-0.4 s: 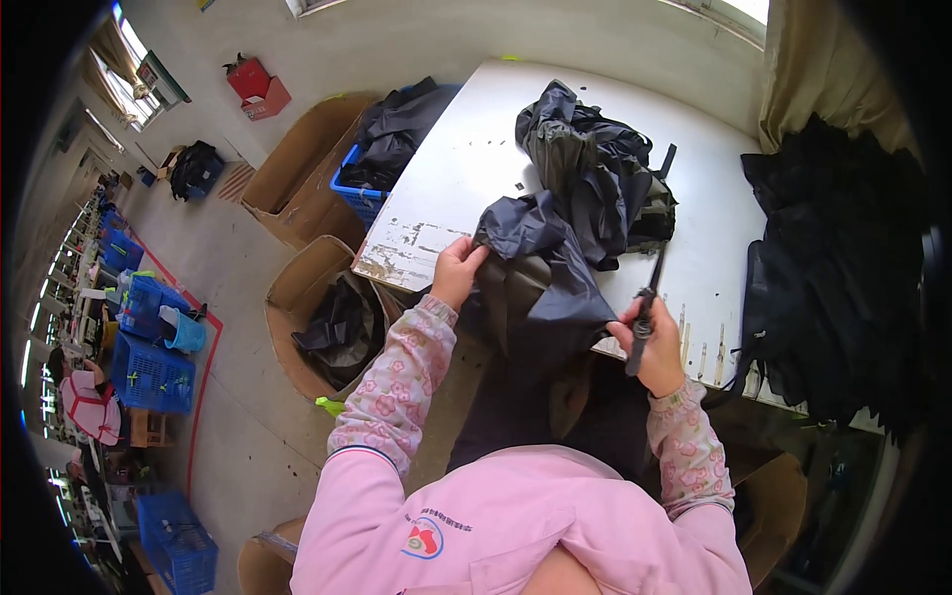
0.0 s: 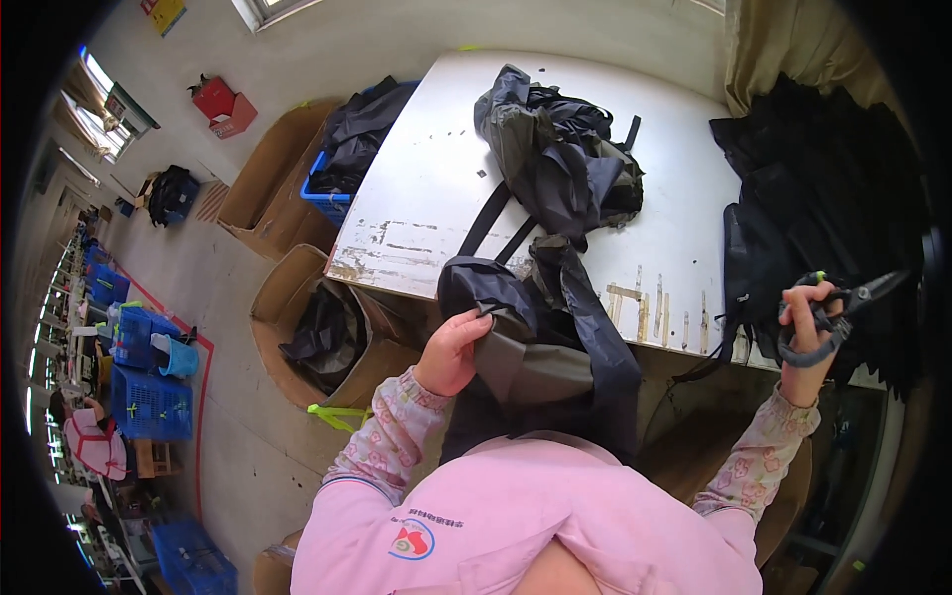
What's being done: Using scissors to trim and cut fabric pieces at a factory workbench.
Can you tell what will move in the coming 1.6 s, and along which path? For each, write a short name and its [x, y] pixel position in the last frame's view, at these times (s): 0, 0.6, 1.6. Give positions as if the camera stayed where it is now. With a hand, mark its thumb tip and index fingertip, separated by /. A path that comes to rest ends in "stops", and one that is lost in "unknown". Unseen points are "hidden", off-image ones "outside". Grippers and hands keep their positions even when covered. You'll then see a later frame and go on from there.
dark navy and olive fabric bag piece: [538, 339] [576, 363] [561, 353]
black scissors: [836, 312] [784, 294] [690, 326]
left hand: [480, 317]/[501, 313] [437, 399]/[481, 362] [432, 325]/[432, 318]
right hand: [790, 298]/[803, 292] [745, 305]/[754, 295] [668, 345]/[684, 340]

